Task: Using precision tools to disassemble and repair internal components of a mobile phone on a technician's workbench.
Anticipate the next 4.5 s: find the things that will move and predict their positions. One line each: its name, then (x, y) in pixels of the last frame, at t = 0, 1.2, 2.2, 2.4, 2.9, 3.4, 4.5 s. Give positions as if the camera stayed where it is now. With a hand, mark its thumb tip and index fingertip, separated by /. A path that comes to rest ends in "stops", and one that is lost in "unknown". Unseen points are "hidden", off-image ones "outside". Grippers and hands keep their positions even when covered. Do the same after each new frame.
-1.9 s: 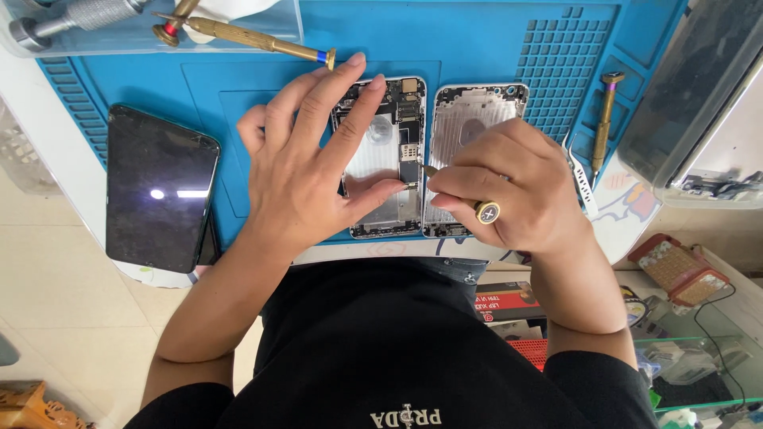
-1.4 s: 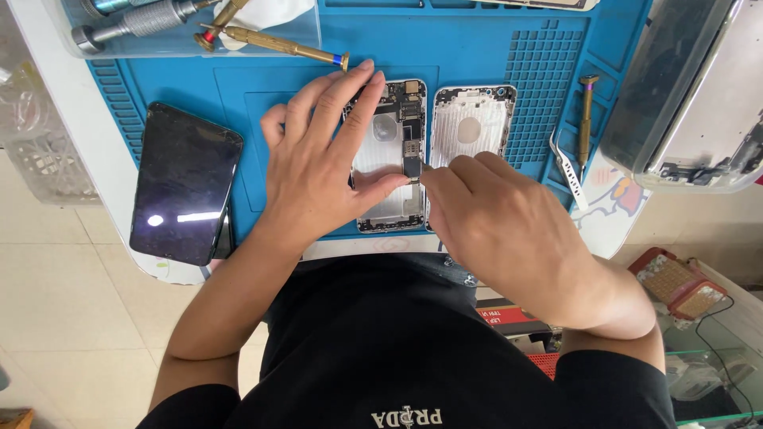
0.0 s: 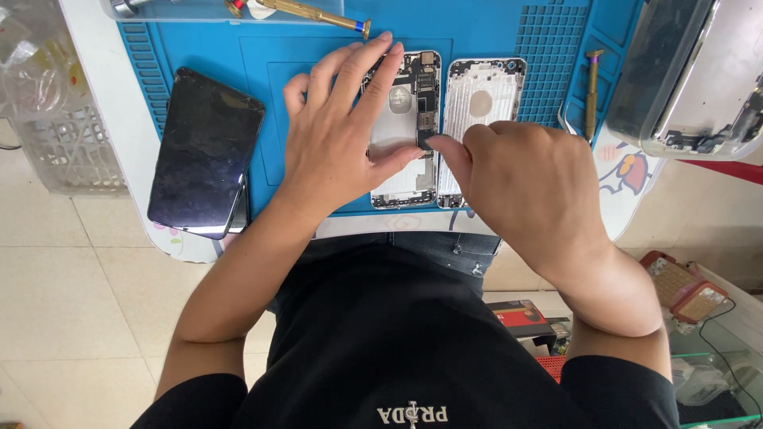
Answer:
left hand: (417, 156)/(397, 54) (419, 155)/(395, 57) (418, 150)/(393, 49) (419, 148)/(395, 47) (415, 142)/(425, 100) (419, 138)/(426, 100) (421, 139)/(426, 103)
right hand: (446, 155)/(487, 167) (448, 144)/(460, 143) (496, 94)/(508, 93) (483, 125)/(489, 103) (486, 108)/(490, 95) (484, 105)/(487, 94) (486, 113)/(486, 98)

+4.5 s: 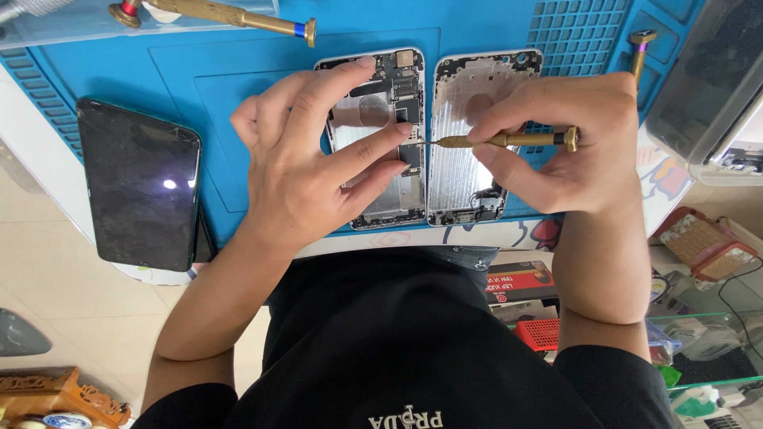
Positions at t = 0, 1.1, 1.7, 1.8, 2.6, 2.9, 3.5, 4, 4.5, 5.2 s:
brass precision screwdriver with black band: (503, 141) (471, 190) hidden hidden hidden hidden hidden hidden (519, 197) (501, 179)
left hand: (404, 167)/(407, 130) (400, 169)/(407, 138) (394, 182)/(398, 155) (395, 183)/(398, 155) (397, 186)/(386, 163) (408, 190)/(386, 163) (398, 187)/(393, 158) (402, 188)/(403, 152) (403, 186)/(402, 150) (403, 182)/(399, 147)
right hand: (484, 140)/(484, 125) (450, 185)/(448, 174) (399, 211)/(438, 204) (401, 212)/(425, 192) (413, 237)/(370, 196) (424, 223)/(379, 175) (447, 207)/(406, 162) (420, 214)/(452, 183) (484, 193)/(485, 186) (473, 174)/(477, 165)

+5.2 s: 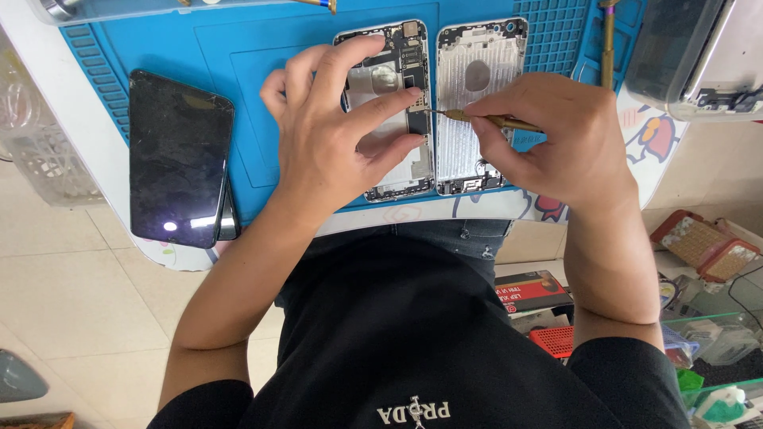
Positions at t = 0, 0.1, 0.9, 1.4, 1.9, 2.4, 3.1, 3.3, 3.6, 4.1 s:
brass precision screwdriver with black band: (501, 120) (500, 116) (503, 122) (498, 134) (498, 128) (493, 135) (480, 144) (486, 143) (509, 109) (520, 96)
left hand: (412, 146)/(409, 107) (411, 145)/(407, 106) (411, 148)/(409, 106) (412, 148)/(411, 102) (413, 148)/(412, 103) (412, 148)/(413, 102) (410, 146)/(410, 101) (408, 146)/(411, 103) (409, 147)/(411, 102) (417, 116)/(426, 77)
right hand: (476, 120)/(479, 109) (479, 114)/(481, 104) (484, 120)/(483, 108) (478, 132)/(480, 126) (481, 124)/(483, 117) (476, 129)/(475, 118) (454, 139)/(462, 130) (463, 132)/(468, 124) (497, 95)/(499, 94) (502, 85)/(507, 84)

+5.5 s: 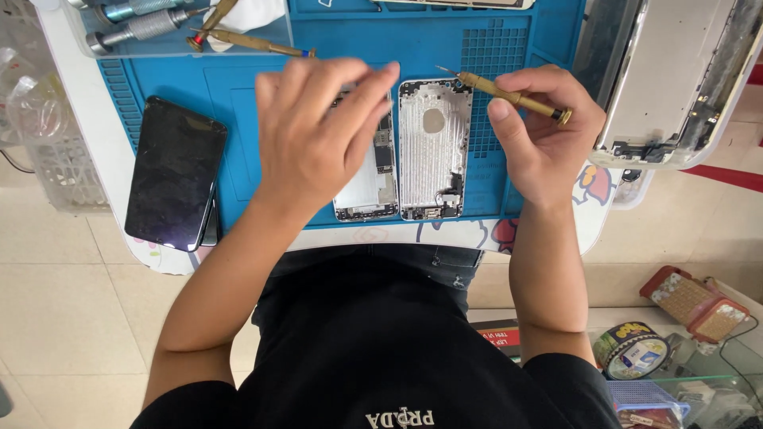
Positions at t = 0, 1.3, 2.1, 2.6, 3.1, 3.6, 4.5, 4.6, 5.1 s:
brass precision screwdriver with black band: (510, 97) (437, 73) (412, 83) hidden hidden hidden hidden hidden hidden
left hand: (382, 104)/(388, 77) (391, 166)/(384, 112) (390, 170)/(383, 115) (390, 179)/(385, 123) (385, 183)/(379, 124) (357, 170)/(354, 111) (355, 256)/(367, 92) (346, 254)/(365, 95) (350, 243)/(350, 78)
right hand: (495, 101)/(508, 85) (418, 54)/(430, 66) (387, 85)/(401, 74) (367, 89)/(390, 83) (366, 95)/(383, 86) (348, 114)/(375, 89) (373, 97)/(386, 81) (375, 100)/(388, 84) (378, 101)/(367, 67)

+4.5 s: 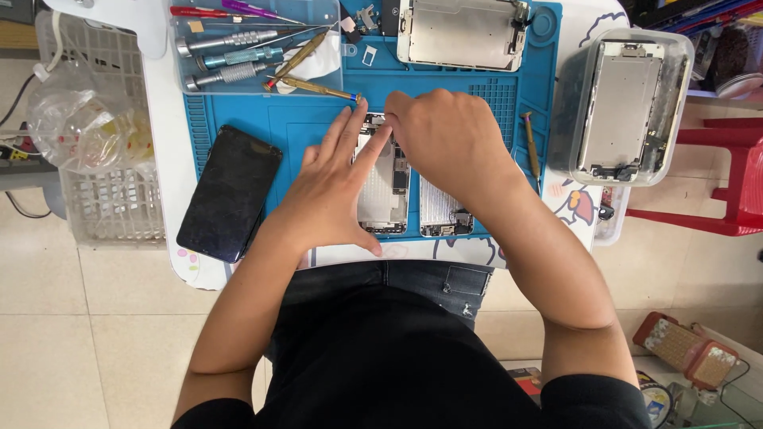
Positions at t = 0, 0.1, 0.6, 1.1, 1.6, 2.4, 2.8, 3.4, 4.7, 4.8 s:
brass precision screwdriver with black band: hidden hidden hidden hidden hidden (476, 102) (487, 101) (483, 108) (495, 94) (494, 95)
open phone chassis with logic board: (384, 175) (384, 175) (383, 177) (382, 187) (389, 201) (397, 189) stops
left hand: (371, 263)/(388, 124) (362, 262)/(386, 127) (366, 252)/(379, 110) (358, 126)/(356, 88) (366, 148)/(362, 100) (374, 157)/(376, 132) (396, 145)/(394, 124) (430, 102)/(425, 92) (433, 118)/(437, 97) (439, 122)/(440, 98)
right hand: (395, 124)/(404, 114) (397, 126)/(406, 116) (401, 124)/(395, 99) (401, 130)/(395, 104) (402, 145)/(401, 127) (469, 98)/(470, 97) (486, 89)/(479, 92) (479, 94)/(473, 102) (496, 82)/(489, 85) (495, 82)/(488, 85)

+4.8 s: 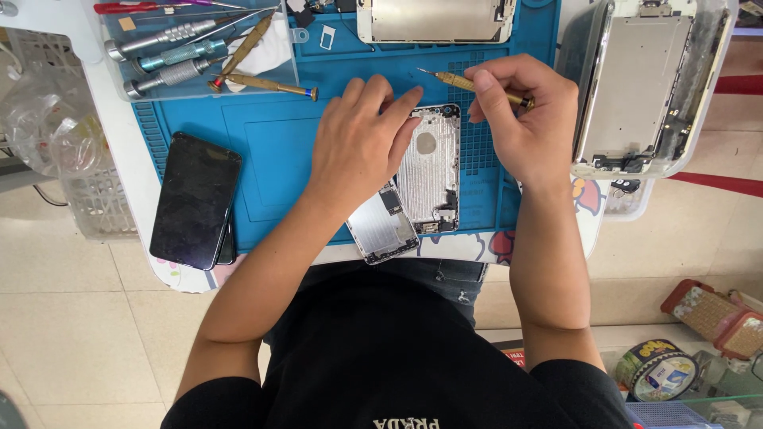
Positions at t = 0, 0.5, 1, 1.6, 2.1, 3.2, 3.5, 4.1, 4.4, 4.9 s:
brass precision screwdriver with black band: (480, 89) (477, 89) (476, 88) (445, 121) (439, 125) (395, 161) (395, 161) (395, 164) (386, 171) hidden
left hand: (419, 122)/(419, 94) (416, 118)/(411, 77) (403, 119)/(401, 82) (357, 216)/(312, 161) (344, 208)/(313, 151) (367, 198)/(336, 147) (367, 198)/(337, 146) (365, 200)/(338, 146) (364, 202)/(336, 149) (365, 207)/(338, 152)
right hand: (480, 74)/(474, 77) (475, 77)/(470, 76) (471, 79)/(470, 75) (434, 121)/(442, 117) (430, 120)/(441, 122) (377, 163)/(384, 154) (379, 161)/(384, 153) (380, 162)/(386, 157) (371, 173)/(372, 165) (357, 174)/(363, 166)

